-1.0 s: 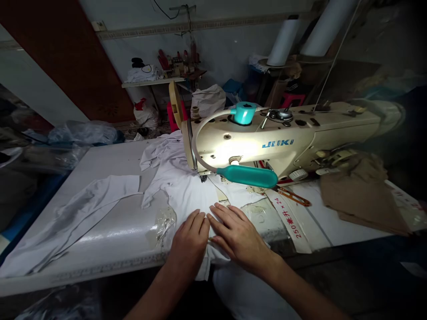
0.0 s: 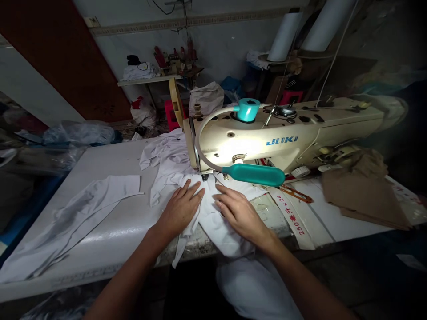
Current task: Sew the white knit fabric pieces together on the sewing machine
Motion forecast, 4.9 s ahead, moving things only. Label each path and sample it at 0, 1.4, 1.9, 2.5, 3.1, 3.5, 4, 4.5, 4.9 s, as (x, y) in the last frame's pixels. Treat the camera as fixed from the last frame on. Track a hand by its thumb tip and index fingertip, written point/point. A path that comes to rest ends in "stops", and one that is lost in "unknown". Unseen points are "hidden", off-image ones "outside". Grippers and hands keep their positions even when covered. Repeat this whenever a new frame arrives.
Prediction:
white knit garment piece: (207, 206) (194, 212) (200, 206) (203, 210) (206, 209) (203, 211) (202, 211) (197, 212) (203, 207)
left hand: (194, 201)/(205, 190) (195, 231)/(193, 232) (197, 232)/(199, 233) (202, 241)/(210, 236) (204, 252)/(213, 239) (205, 256)/(213, 241) (199, 257)/(202, 247) (126, 237)/(126, 236) (192, 236)/(204, 220)
right hand: (217, 205)/(213, 199) (211, 213)/(202, 209) (206, 226)/(198, 226) (225, 254)/(219, 246) (229, 262)/(221, 244) (229, 263)/(220, 245) (223, 258)/(212, 241) (226, 250)/(212, 242) (225, 252)/(213, 241)

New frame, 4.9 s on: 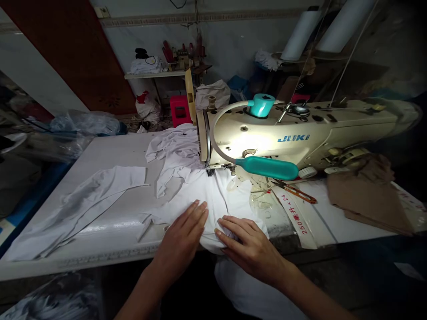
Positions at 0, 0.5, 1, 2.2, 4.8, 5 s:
white knit garment piece: (208, 201) (212, 193) (208, 188) (205, 179) (189, 180) (188, 179)
left hand: (197, 228)/(209, 213) (209, 218)/(217, 210) (205, 211)/(214, 199) (200, 173)/(204, 172) (187, 201)/(211, 184) (189, 201)/(211, 186)
right hand: (229, 245)/(217, 234) (221, 238)/(215, 217) (217, 216)/(214, 198) (215, 196)/(210, 190) unknown

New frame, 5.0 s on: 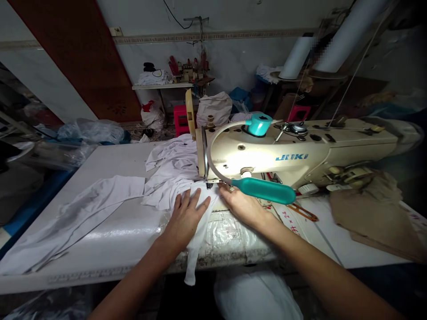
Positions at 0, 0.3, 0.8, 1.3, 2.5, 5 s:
white knit garment piece: (187, 192) (191, 195) (192, 193) (190, 196) (188, 191) (178, 161)
white knit garment piece: (79, 214) (79, 214) (79, 214) (79, 214) (79, 214) (66, 228)
left hand: (187, 215)/(210, 199) (204, 218)/(214, 208) (212, 208)/(215, 211) (212, 214)/(218, 211) (214, 209)/(215, 203) (112, 188)/(111, 191)
right hand: (225, 195)/(218, 192) (225, 213)/(216, 205) (224, 216)/(218, 206) (224, 216)/(217, 204) (328, 208)/(327, 194) (186, 266)/(186, 277)

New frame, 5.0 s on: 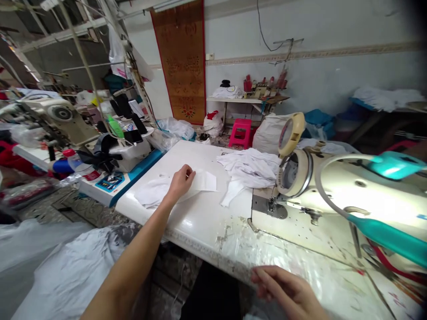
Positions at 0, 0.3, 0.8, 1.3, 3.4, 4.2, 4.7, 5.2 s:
white knit garment piece: (168, 188) (181, 194) (231, 224) (272, 270) (273, 241) (279, 240) (275, 242) (279, 245)
left hand: (194, 173)/(193, 175) (202, 185)/(201, 188) (248, 250)/(254, 247) (274, 258)/(281, 258) (245, 192)/(244, 188) (253, 200)/(254, 194) (238, 219)/(231, 224) (251, 232)/(251, 229)
right hand: (256, 268)/(246, 279) (234, 247)/(224, 254) (273, 257)/(266, 250) (328, 289)/(312, 275) unknown

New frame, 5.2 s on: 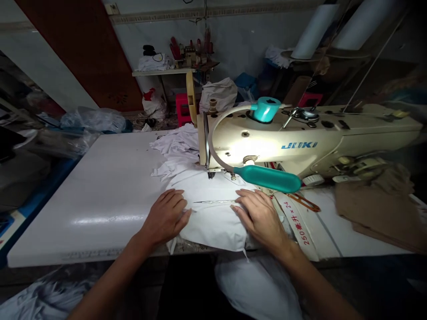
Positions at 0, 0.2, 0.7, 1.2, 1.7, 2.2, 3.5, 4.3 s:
small white fabric panel: hidden hidden (265, 285) (265, 285) (255, 301) (240, 289) (210, 192) (206, 194)
left hand: (188, 211)/(190, 207) (185, 212)/(184, 209) (238, 310)/(247, 312) outside (262, 293)/(255, 300) (241, 273)/(237, 278) (194, 194)/(197, 197) (200, 197)/(204, 197)
right hand: (237, 207)/(236, 205) (242, 207)/(241, 204) (314, 311)/(298, 297) (319, 318)/outside (259, 281)/(259, 282) (241, 276)/(237, 268) (229, 189)/(227, 188) (206, 183)/(207, 186)

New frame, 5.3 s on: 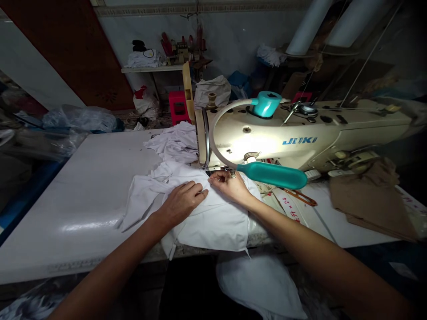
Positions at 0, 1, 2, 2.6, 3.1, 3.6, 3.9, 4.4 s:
white knit garment piece: (208, 216) (204, 218) (203, 210) (205, 211) (210, 210) (214, 205) (212, 210) (208, 210)
small white fabric panel: (208, 190) (208, 189) (208, 184) (208, 185) (216, 186) (213, 184) (215, 185) (209, 185)
left hand: (200, 194)/(207, 192) (201, 194)/(209, 188) (200, 178)/(204, 173) (200, 189)/(209, 182) (199, 191)/(210, 183) (197, 190)/(210, 184) stops
right hand: (212, 178)/(211, 181) (209, 212)/(211, 194) (211, 201)/(210, 185) (212, 199)/(210, 183) (240, 204)/(236, 193) (324, 192)/(325, 174) (320, 197)/(327, 175) (229, 193)/(212, 183)

